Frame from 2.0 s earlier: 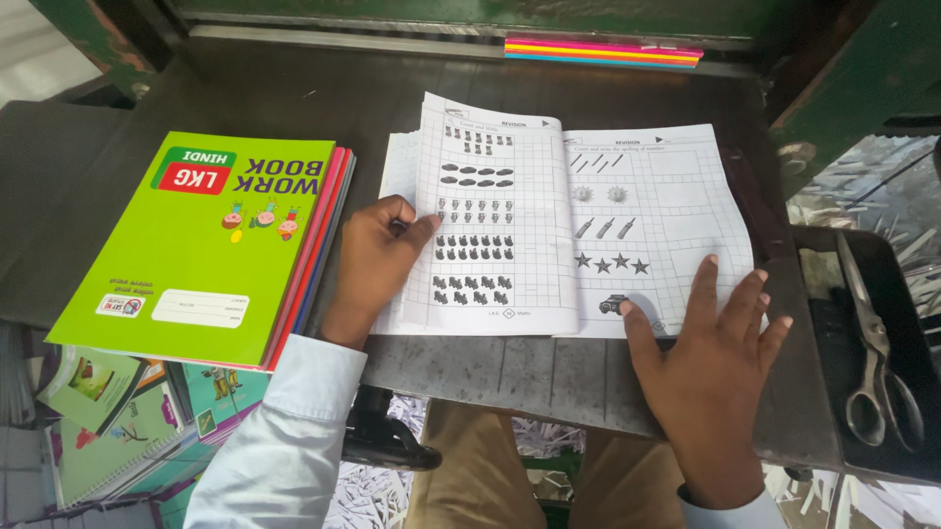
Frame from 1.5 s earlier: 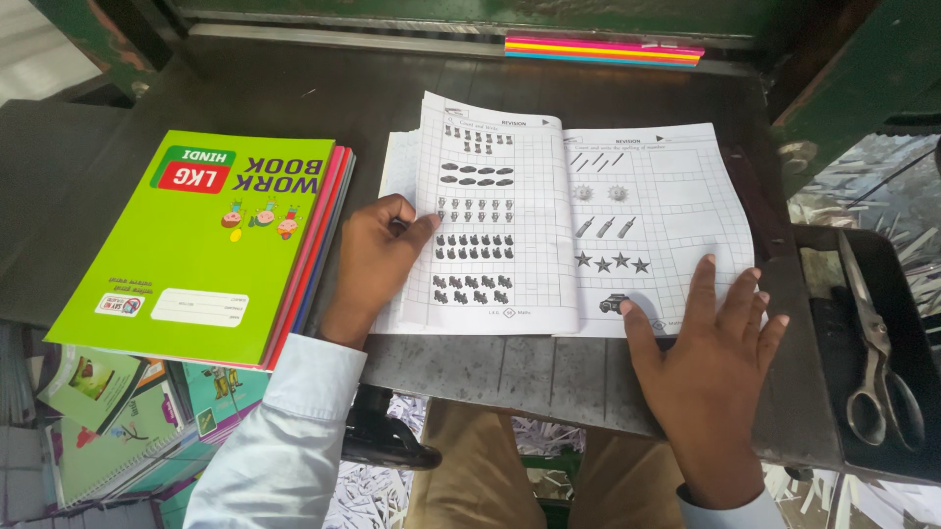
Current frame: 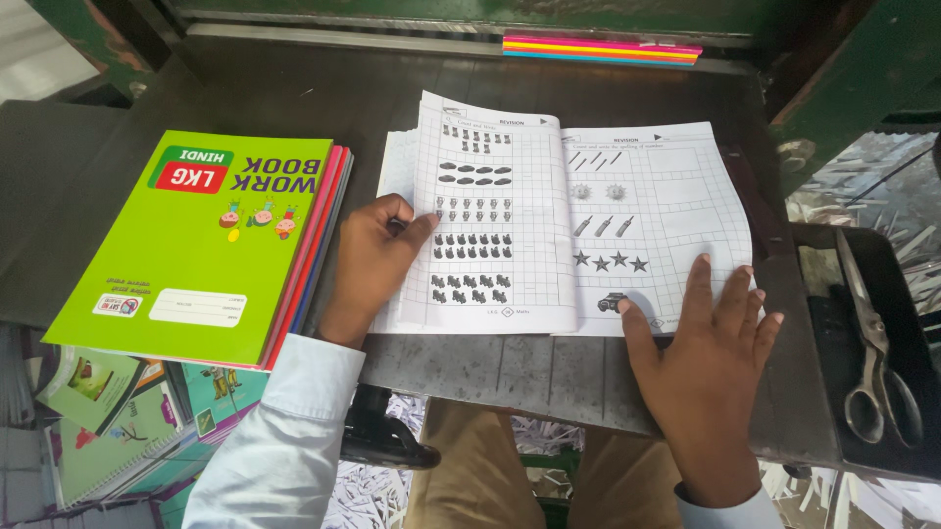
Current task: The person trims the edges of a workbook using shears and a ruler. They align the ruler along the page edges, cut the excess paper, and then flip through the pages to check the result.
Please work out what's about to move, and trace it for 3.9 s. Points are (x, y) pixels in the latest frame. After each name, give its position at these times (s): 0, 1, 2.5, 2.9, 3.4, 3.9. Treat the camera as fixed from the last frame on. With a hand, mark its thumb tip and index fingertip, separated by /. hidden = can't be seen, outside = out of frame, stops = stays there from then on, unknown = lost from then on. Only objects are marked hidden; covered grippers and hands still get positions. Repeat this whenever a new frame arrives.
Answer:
right hand: (624, 310)/(706, 262) (623, 311)/(686, 259) (661, 306)/(742, 258) (708, 300)/(771, 254) (748, 278)/(740, 264) (694, 286)/(707, 279)

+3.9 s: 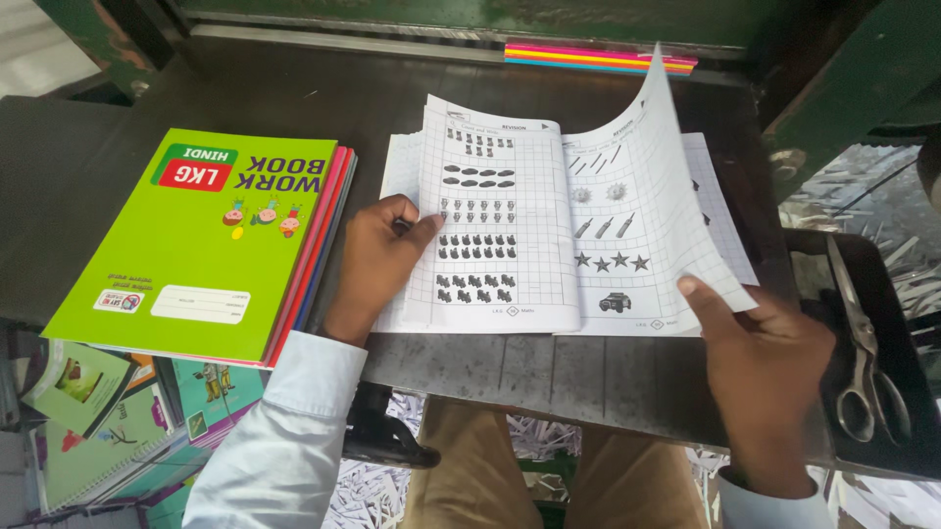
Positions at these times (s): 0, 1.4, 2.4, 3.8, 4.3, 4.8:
left hand: (437, 219)/(419, 239) (442, 231)/(454, 220) (455, 229)/(438, 242) (439, 216)/(413, 244) (427, 216)/(407, 241) (419, 227)/(399, 248)
right hand: (691, 288)/(705, 281) (543, 267)/(545, 251) (499, 309)/(521, 259) (644, 324)/(720, 288) (641, 335)/(761, 314) (640, 337)/(752, 324)

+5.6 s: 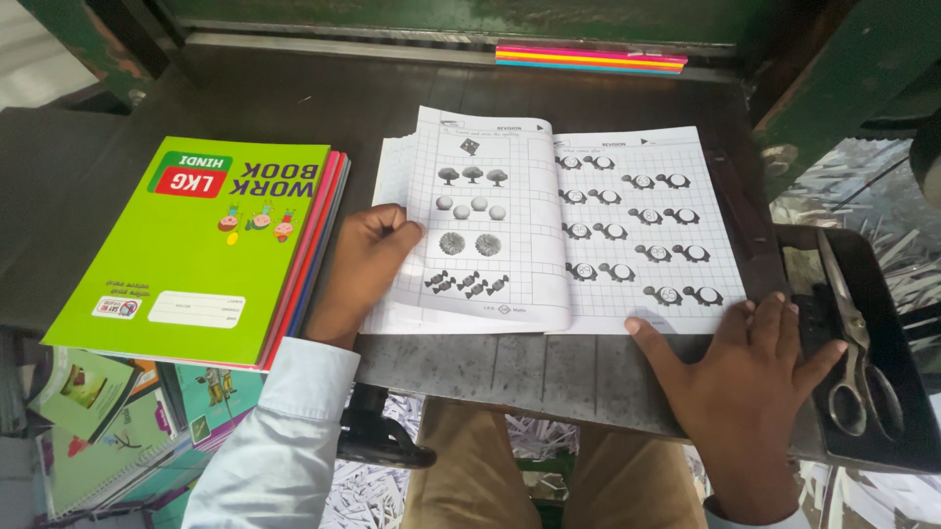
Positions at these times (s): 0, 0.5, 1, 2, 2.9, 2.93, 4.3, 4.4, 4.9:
left hand: (417, 229)/(397, 254) (417, 228)/(397, 254) (420, 230)/(402, 253) (427, 237)/(405, 249) (432, 236)/(406, 242) (432, 236)/(408, 238) (441, 207)/(425, 244) (443, 215)/(418, 250) (432, 229)/(409, 255)
right hand: (636, 332)/(744, 320) (634, 333)/(730, 321) (633, 332)/(718, 313) (620, 310)/(667, 287) (590, 305)/(619, 264) (591, 306)/(618, 263) (578, 336)/(550, 289) (576, 340)/(549, 293) (572, 346)/(544, 301)

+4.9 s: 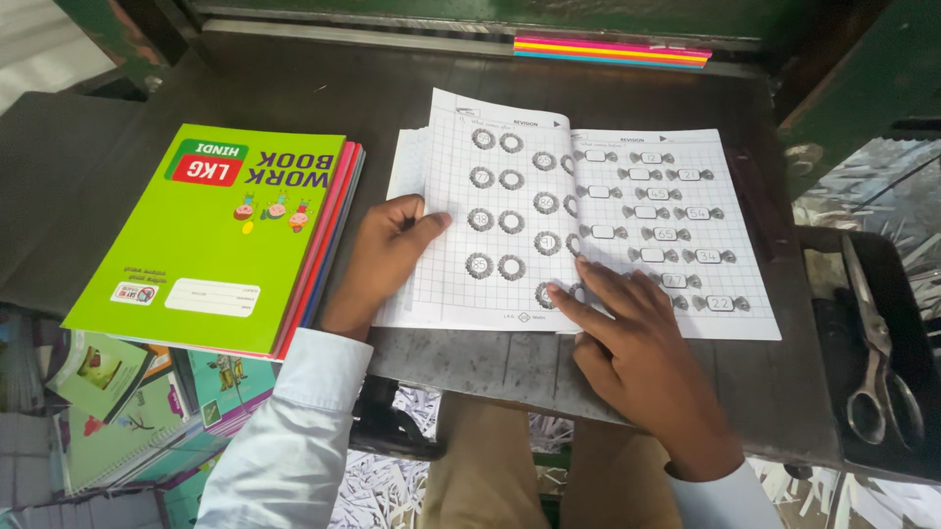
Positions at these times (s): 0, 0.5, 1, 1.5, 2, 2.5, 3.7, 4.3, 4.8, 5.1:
left hand: (445, 220)/(421, 246) (442, 212)/(423, 240) (448, 189)/(443, 225) (453, 211)/(447, 224) (447, 205)/(444, 224) (445, 207)/(445, 225) (445, 208)/(437, 230) stops
right hand: (584, 341)/(556, 295) (576, 335)/(549, 290) (579, 335)/(550, 290) (583, 344)/(561, 291) (621, 325)/(643, 276) (630, 330)/(689, 284) (629, 325)/(732, 276) (626, 327)/(722, 276) (626, 328)/(716, 273) (627, 328)/(714, 272)

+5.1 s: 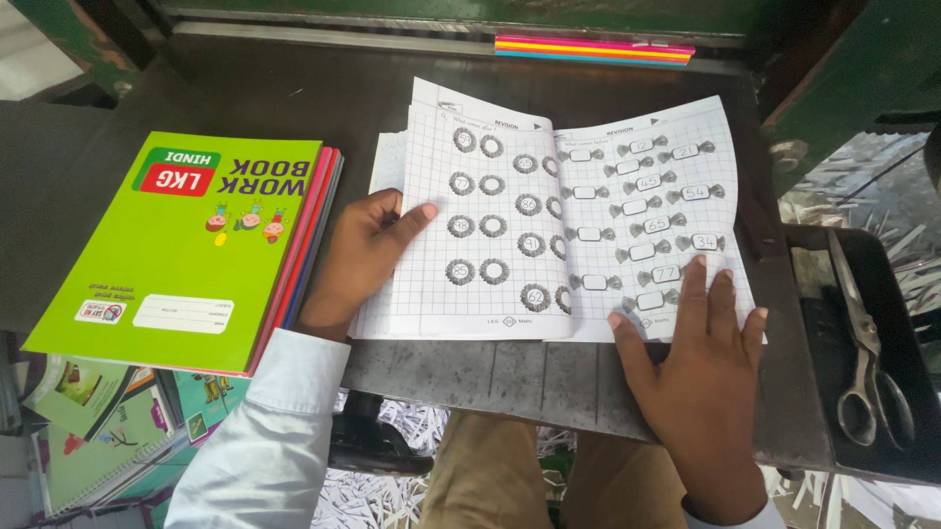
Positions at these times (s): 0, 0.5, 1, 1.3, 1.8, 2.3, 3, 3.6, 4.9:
left hand: (431, 210)/(425, 231) (431, 211)/(430, 223) (433, 212)/(428, 227) (433, 211)/(422, 233) (435, 213)/(426, 232) (441, 217)/(432, 227) (437, 213)/(428, 230) (435, 222)/(418, 185) (440, 213)/(421, 236)
right hand: (615, 324)/(700, 266) (614, 323)/(698, 264) (616, 322)/(693, 267) (615, 319)/(691, 269) (600, 314)/(666, 260) (579, 307)/(617, 255) (564, 318)/(581, 250) (550, 321)/(584, 239) (511, 342)/(552, 256)

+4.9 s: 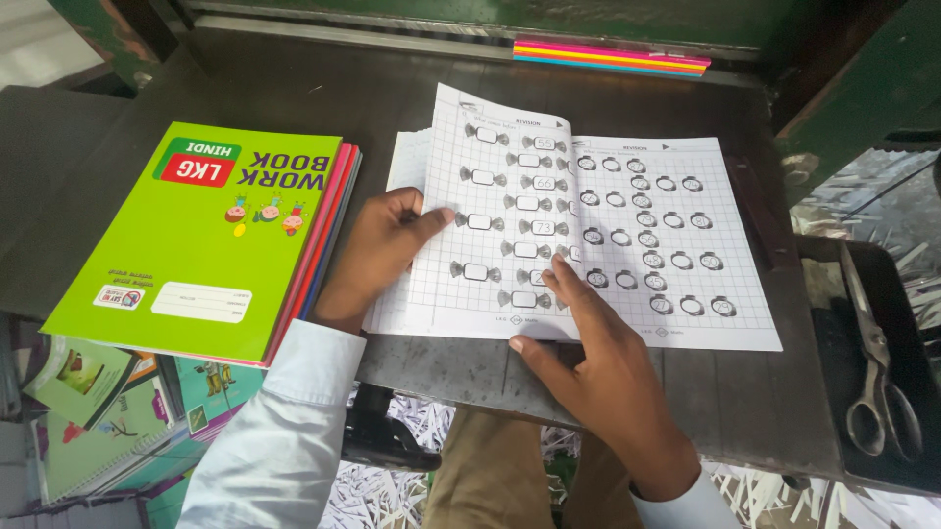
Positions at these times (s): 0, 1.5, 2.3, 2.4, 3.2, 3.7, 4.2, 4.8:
short dark brown ruler: (760, 216) (760, 216) (762, 189) (762, 196) (692, 179) (590, 246) (583, 239) (578, 203)
right hand: (518, 345)/(561, 261) (546, 322)/(558, 282) (738, 204)/(743, 177) (745, 207)/(741, 192) (711, 213)/(689, 163) (629, 274)/(577, 247) (620, 263)/(570, 241) (610, 226)/(568, 206)

